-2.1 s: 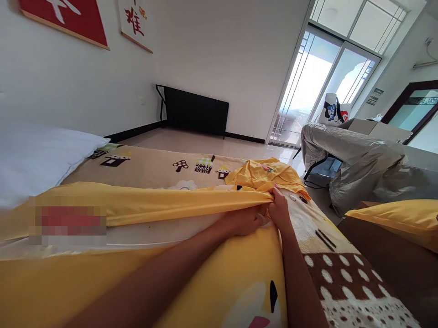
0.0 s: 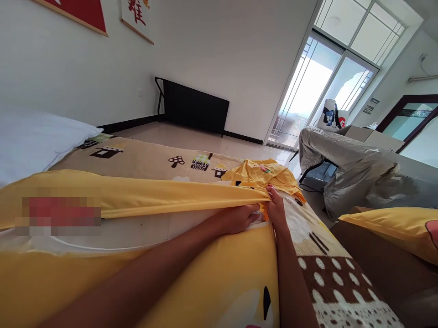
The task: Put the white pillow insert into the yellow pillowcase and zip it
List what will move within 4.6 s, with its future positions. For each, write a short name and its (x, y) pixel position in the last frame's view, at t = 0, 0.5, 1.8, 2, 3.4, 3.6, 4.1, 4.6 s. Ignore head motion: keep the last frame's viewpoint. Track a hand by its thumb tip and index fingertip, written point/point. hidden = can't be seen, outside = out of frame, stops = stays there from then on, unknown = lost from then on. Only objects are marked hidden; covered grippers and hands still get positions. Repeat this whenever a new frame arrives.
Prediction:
yellow rabbit-print pillowcase: (147, 251) (145, 250) (140, 251) (140, 250) (142, 256) (143, 256) (144, 255) (139, 255)
left hand: (261, 215)/(258, 220) (259, 213)/(261, 203) (259, 209)/(262, 200) (259, 208)/(262, 203) (256, 212)/(259, 209) (258, 219)/(263, 223) (258, 205)/(263, 205) (257, 208)/(259, 212)
right hand: (264, 200)/(263, 195) (266, 200)/(264, 194) (267, 204)/(259, 199) (267, 203)/(259, 195) (264, 202)/(257, 192) (264, 203)/(255, 194) stops

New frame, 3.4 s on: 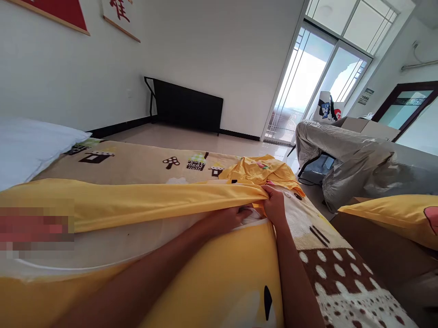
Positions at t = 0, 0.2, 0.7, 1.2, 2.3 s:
left hand: (253, 210)/(256, 206) (255, 217)/(261, 221) (255, 203)/(260, 203) (254, 206)/(257, 210) unknown
right hand: (261, 199)/(253, 190) (262, 201)/(252, 191) (256, 197)/(250, 194) (256, 197)/(249, 192) (258, 203)/(245, 194)

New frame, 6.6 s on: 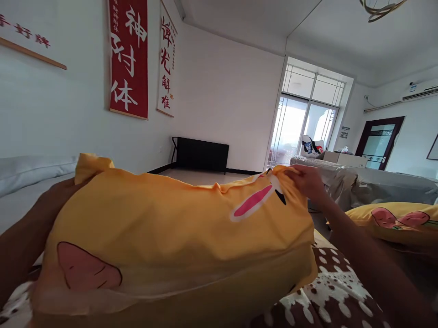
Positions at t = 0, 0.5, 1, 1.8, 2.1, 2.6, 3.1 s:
yellow rabbit-print pillowcase: (178, 241) (164, 210) (182, 221) (246, 219) (249, 219) (234, 215) (224, 200)
white pillow insert: (171, 284) (179, 256) (195, 260) hidden hidden hidden hidden
right hand: (286, 171)/(289, 176) (307, 158)/(306, 164) (285, 169)/(280, 169) (295, 210)/(285, 203) (289, 230)/(284, 228) (278, 219)/(280, 224) (269, 209)/(265, 209)

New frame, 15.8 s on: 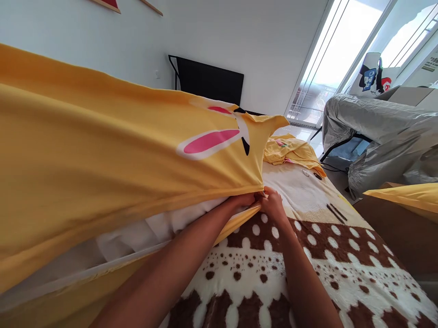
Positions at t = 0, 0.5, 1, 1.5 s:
yellow rabbit-print pillowcase: (137, 169) (130, 172) (111, 164) (183, 177)
white pillow insert: hidden (135, 235) (101, 221) hidden
right hand: (261, 197)/(257, 196) (258, 200)/(260, 207) unknown

